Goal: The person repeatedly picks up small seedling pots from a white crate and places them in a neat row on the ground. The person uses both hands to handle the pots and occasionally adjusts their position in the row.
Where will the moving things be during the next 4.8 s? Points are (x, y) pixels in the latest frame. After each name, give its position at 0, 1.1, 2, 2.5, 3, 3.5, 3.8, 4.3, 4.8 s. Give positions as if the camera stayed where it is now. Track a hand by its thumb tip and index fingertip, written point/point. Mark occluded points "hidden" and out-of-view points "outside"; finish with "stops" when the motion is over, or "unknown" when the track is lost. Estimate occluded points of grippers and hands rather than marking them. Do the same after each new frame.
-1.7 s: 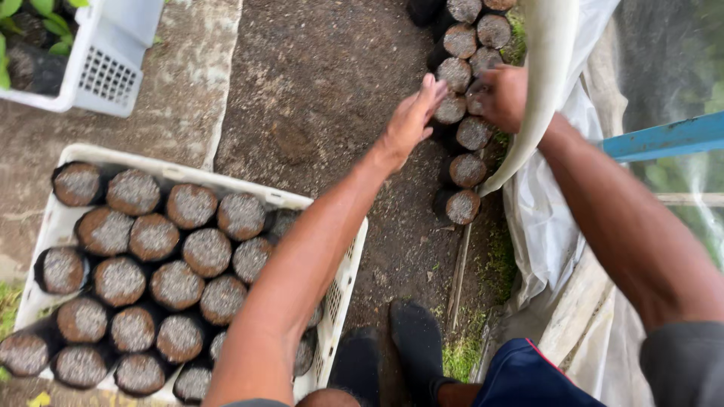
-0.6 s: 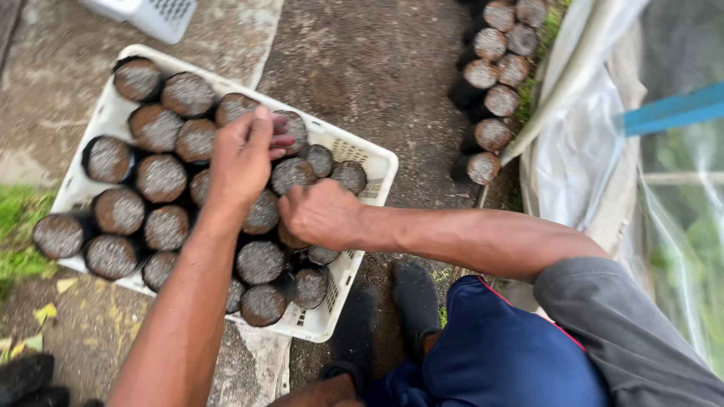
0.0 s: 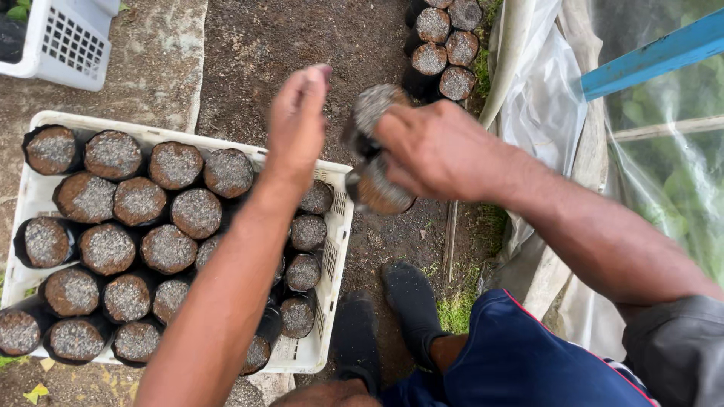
pair of black soil-filled seedling pots: (381, 150) (430, 120) (426, 110) stops
pair of black soil-filled seedling pots: (203, 168) (203, 168) (203, 168) (198, 171) (226, 136) (368, 1) outside outside outside
left hand: (316, 76)/(329, 70) (419, 94)/(403, 109) (87, 133)/(150, 124) (120, 110)/(174, 113) outside outside (376, 2)/(380, 13) (328, 21)/(337, 38) (110, 82)/(166, 80)
right hand: (397, 159)/(402, 143) (430, 121)/(427, 102) (222, 138)/(203, 150) (214, 164)/(209, 161) (266, 142)/(231, 115) (387, 15)/outside outside (417, 3)/outside (242, 184)/(237, 176)

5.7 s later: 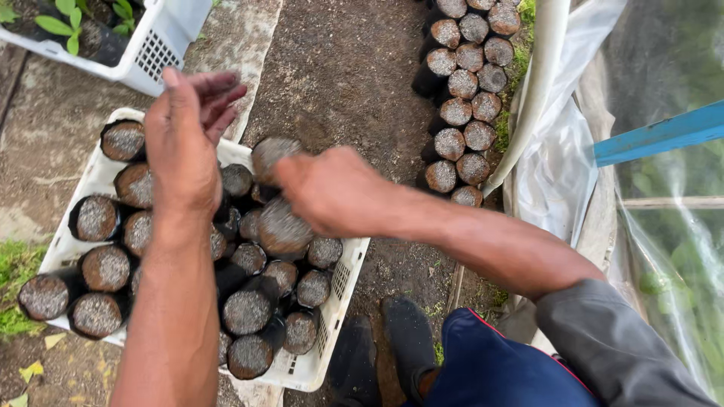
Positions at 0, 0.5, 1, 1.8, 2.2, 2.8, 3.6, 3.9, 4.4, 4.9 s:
pair of black soil-filled seedling pots: (281, 194) (403, 105) (431, 106) (411, 100) stops
black soil-filled seedling pot: (247, 312) (247, 312) (247, 312) (247, 312) (245, 309) (357, 164) (423, 154) (420, 150) hidden hidden
left hand: (166, 76)/(224, 83) (374, 110)/(378, 116) (424, 125)/(409, 123) (257, 87)/(274, 87) (167, 150)/(197, 150) (327, 102)/(339, 112) (425, 163)/(412, 163) (426, 153)/(408, 146) (176, 102)/(182, 99) (95, 162)/(101, 158)
right hand: (297, 192)/(299, 181) (407, 108)/(412, 105) (436, 116)/(444, 104) (294, 187)/(301, 184) (260, 290)/(279, 274) (392, 169)/(395, 176) (434, 163)/(444, 157) (430, 146)/(447, 143) (318, 157)/(302, 144) (256, 185)/(252, 180)

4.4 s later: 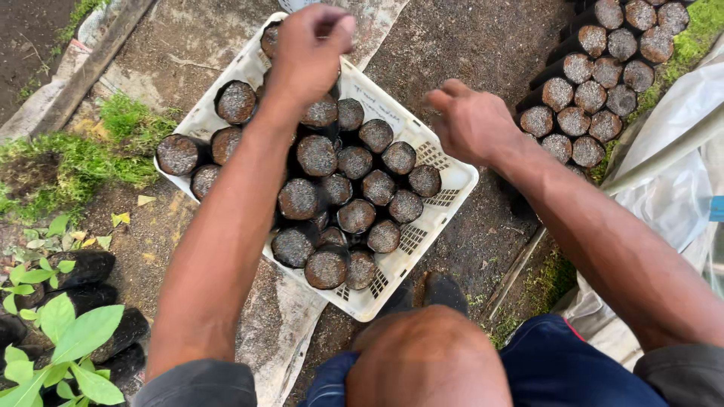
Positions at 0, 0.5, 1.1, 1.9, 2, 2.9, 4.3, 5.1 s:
pair of black soil-filled seedling pots: (309, 259) (309, 259) (309, 259) (296, 257) (295, 257) outside outside outside
left hand: (351, 23)/(352, 22) (258, 55)/(261, 54) (273, 73)/(269, 69) (334, 77)/(322, 65) (337, 71)/(323, 60) (434, 28)/(426, 29) (467, 112)/(456, 107) (343, 0)/(343, 20)
right hand: (444, 117)/(431, 101) (382, 124)/(376, 119) (312, 187)/(319, 174) (304, 279)/(301, 277) (303, 278)/(300, 275) (507, 31)/(523, 17) outside (305, 28)/(302, 34)

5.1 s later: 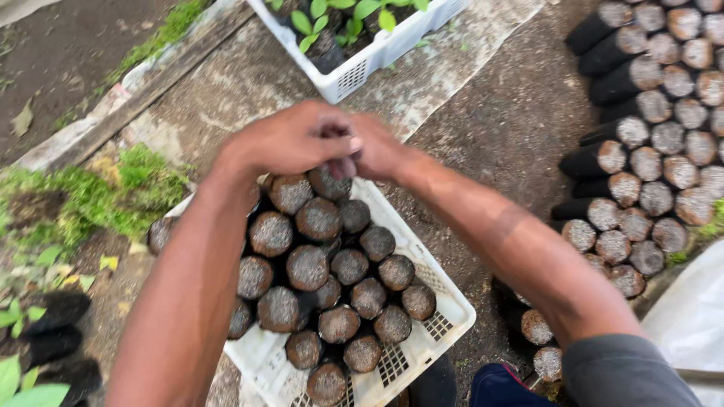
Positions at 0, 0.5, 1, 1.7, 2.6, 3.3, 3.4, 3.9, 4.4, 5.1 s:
pair of black soil-filled seedling pots: (311, 168) (307, 166) (317, 158) (567, 194) (582, 193) (589, 185) stops
pair of black soil-filled seedling pots: (304, 206) (304, 206) (304, 206) (304, 206) (304, 206) (304, 206) (304, 206) (300, 215) (491, 202) (539, 248)
left hand: (359, 144)/(358, 155) (361, 81)/(368, 77) (316, 7)/(332, 15) (545, 195)/(529, 182) (569, 194)/(571, 196) (315, 144)/(314, 135) (319, 149)/(318, 141) (325, 133)/(327, 124) unknown
right hand: (321, 149)/(318, 152) (314, 174)/(314, 166) (332, 169)/(323, 153) (581, 202)/(583, 187) (574, 187)/(588, 182) (328, 197)/(309, 192) (331, 199)/(317, 194) (305, 221)/(306, 206) (506, 213)/(497, 201) (542, 255)/(546, 252)

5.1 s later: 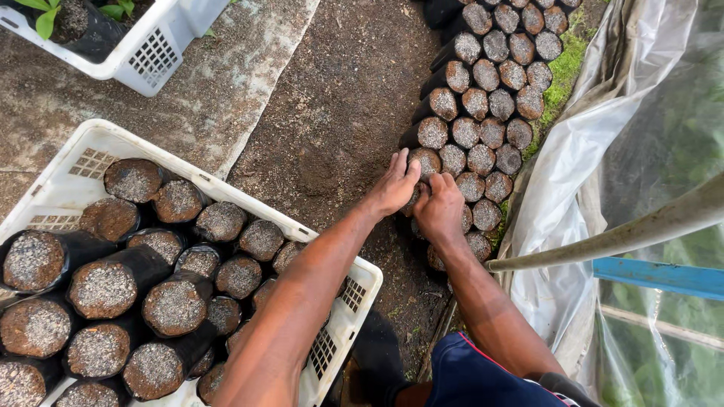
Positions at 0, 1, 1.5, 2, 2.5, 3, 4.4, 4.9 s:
pair of black soil-filled seedling pots: (139, 298) (139, 298) (146, 275) (129, 250) (367, 28) (443, 33) hidden hidden
left hand: (418, 159)/(403, 146) (190, 99)/(214, 139) (54, 125)/(119, 135) outside/(10, 3) (335, 47)/(343, 63) (405, 78)/(402, 76) (13, 148)/(34, 166) (28, 185)/(56, 205)
right hand: (426, 187)/(428, 182) (242, 204)/(227, 199) (173, 268)/(149, 271) (177, 238)/(142, 226) (387, 31)/(383, 22) (454, 37)/(455, 24) (162, 268)/(151, 259) (167, 335)/(150, 332)

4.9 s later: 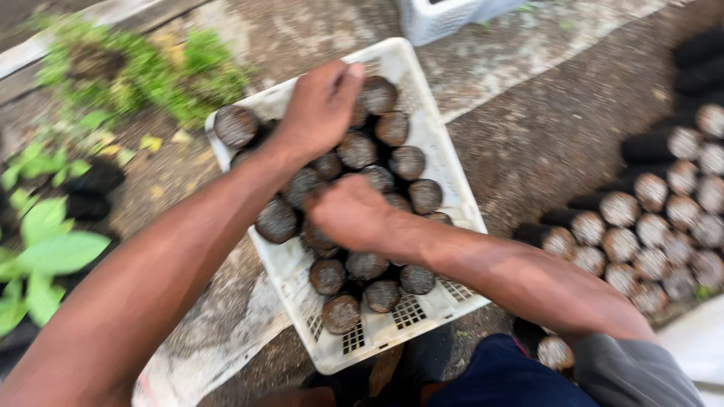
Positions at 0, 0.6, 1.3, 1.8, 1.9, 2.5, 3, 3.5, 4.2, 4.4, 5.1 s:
pair of black soil-filled seedling pots: (311, 210) (322, 222) (607, 129) (632, 172) (631, 170) hidden hidden hidden hidden hidden hidden
pair of black soil-filled seedling pots: (303, 130) (303, 130) (303, 130) (303, 130) (303, 130) (303, 130) (303, 130) (298, 130) (578, 137) (592, 175) (577, 209)
left hand: (360, 68)/(350, 90) (393, 40)/(399, 59) (540, 99)/(528, 105) (596, 188)/(587, 166) (591, 202)/(588, 168) (514, 169)/(529, 162) (290, 46)/(296, 36) (302, 63)/(307, 54) (515, 58)/(515, 54) (551, 148)/(539, 140) (569, 195)/(530, 192)
right hand: (333, 221)/(325, 211) (321, 233)/(329, 222) (606, 136)/(618, 136) (630, 168)/(643, 166) (626, 172)/(643, 168) (569, 162)/(589, 150) (357, 124)/(363, 116) (291, 141)/(293, 140) (558, 147)/(573, 134) (590, 181)/(597, 184) (564, 202)/(580, 200)

